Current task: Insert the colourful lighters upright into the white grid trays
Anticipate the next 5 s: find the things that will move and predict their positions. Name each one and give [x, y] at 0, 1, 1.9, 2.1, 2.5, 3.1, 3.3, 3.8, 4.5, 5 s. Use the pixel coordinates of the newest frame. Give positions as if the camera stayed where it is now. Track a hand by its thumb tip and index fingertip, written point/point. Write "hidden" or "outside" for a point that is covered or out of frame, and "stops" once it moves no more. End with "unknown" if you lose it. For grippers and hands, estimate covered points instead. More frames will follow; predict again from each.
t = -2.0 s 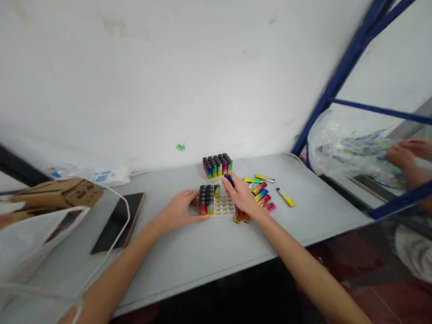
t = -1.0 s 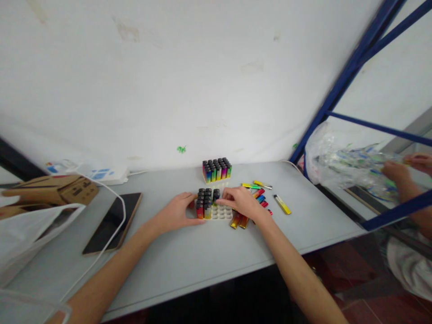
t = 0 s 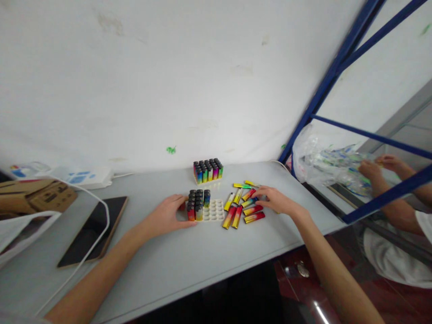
blue and yellow lighter: [250, 202] [222, 185] [218, 191] [213, 196] [209, 202] stops
right hand: [256, 203]/[251, 200] [222, 179]/[218, 186] [216, 186]/[212, 190] [210, 197]/[214, 200] [208, 204]/[213, 206] [241, 184]/[240, 181] [241, 188]/[240, 187] [268, 189]/[266, 188] [254, 189]/[251, 187] [245, 181]/[243, 180]

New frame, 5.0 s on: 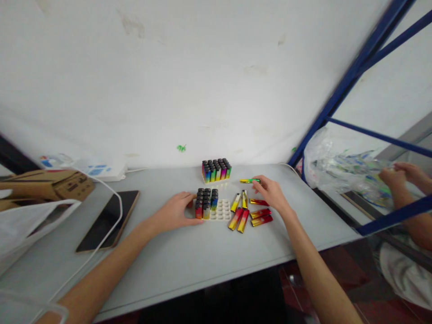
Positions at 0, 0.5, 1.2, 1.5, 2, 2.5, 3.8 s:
green and yellow lighter: [250, 181] [236, 181] [233, 195] [233, 191] [218, 204] [216, 205] [214, 207]
silver and yellow lighter: [263, 188] [263, 188] [263, 188] [263, 188] [263, 188] [263, 188] [254, 189]
right hand: [253, 182]/[251, 181] [233, 176]/[233, 180] [229, 184]/[234, 200] [233, 180]/[224, 194] [217, 203]/[223, 205] [211, 213]/[217, 207] [255, 190]/[252, 187]

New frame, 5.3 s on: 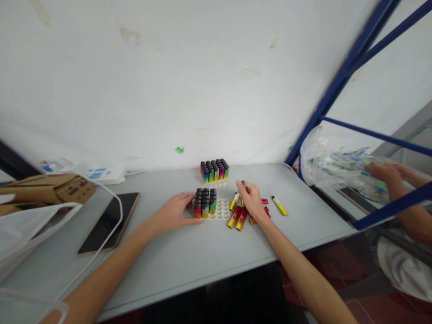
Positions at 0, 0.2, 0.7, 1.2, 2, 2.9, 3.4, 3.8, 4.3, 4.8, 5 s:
silver and yellow lighter: [243, 185] [244, 188] [228, 201] [216, 209] [212, 211] stops
silver and yellow lighter: [243, 196] [243, 196] [243, 196] [243, 196] [243, 196] [238, 178] [234, 186] [232, 187] [227, 186] [222, 195] [219, 196]
right hand: [237, 182]/[244, 195] [238, 184]/[246, 195] [227, 193]/[234, 203] [215, 211]/[223, 213] [244, 182]/[245, 182] [236, 173]/[234, 173] [229, 184]/[236, 193] [225, 186]/[233, 195] [223, 186]/[225, 193] [218, 195]/[223, 199] [225, 194]/[224, 190]

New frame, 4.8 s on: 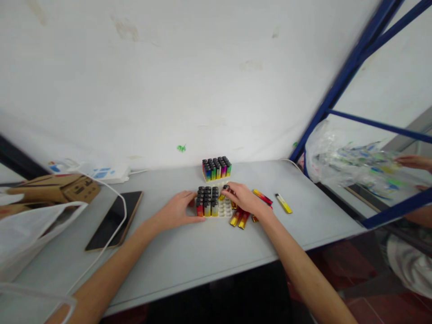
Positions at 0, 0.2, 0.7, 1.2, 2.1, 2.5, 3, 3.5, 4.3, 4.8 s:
silver and yellow lighter: [234, 204] [234, 204] [238, 192] [236, 192] [232, 192] [223, 195] stops
red and yellow lighter: [263, 197] [263, 197] [263, 197] [263, 197] [263, 197] [263, 197] [263, 197] [261, 193] [269, 189] [253, 187]
right hand: [221, 193]/[226, 196] [227, 191]/[226, 188] [237, 194]/[232, 184] unknown

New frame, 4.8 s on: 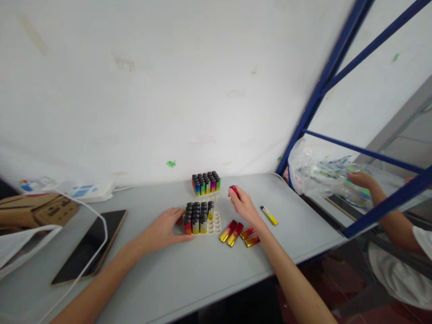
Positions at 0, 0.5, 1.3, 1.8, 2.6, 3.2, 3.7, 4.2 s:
red and yellow lighter: [242, 202] [226, 201] [216, 212] [211, 217] stops
silver and yellow lighter: [269, 215] [269, 215] [269, 215] [269, 215] [269, 215] [256, 197] [224, 204] [223, 204]
red and yellow lighter: [235, 234] [235, 234] [235, 234] [235, 234] [240, 221] stops

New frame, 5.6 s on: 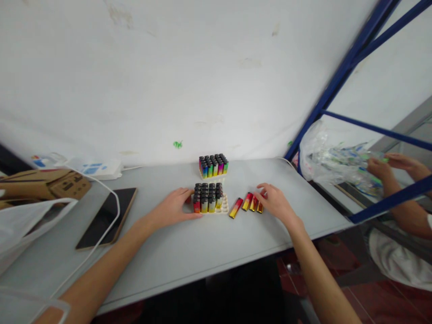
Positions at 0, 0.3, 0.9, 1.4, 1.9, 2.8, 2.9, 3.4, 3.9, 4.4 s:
red and yellow lighter: [261, 205] [263, 205] [258, 184] [242, 191] [236, 194] [220, 205] stops
red and yellow lighter: [254, 202] [254, 202] [254, 202] hidden hidden hidden hidden [253, 200] [261, 190] [258, 182]
right hand: [256, 192]/[257, 189] [263, 199]/[266, 191] [254, 180]/[251, 180] [232, 186]/[240, 198] [232, 190]/[235, 198] [219, 209]/[230, 211] [228, 207]/[233, 207] [251, 197]/[250, 187] [258, 186]/[256, 187] [250, 177]/[254, 191]

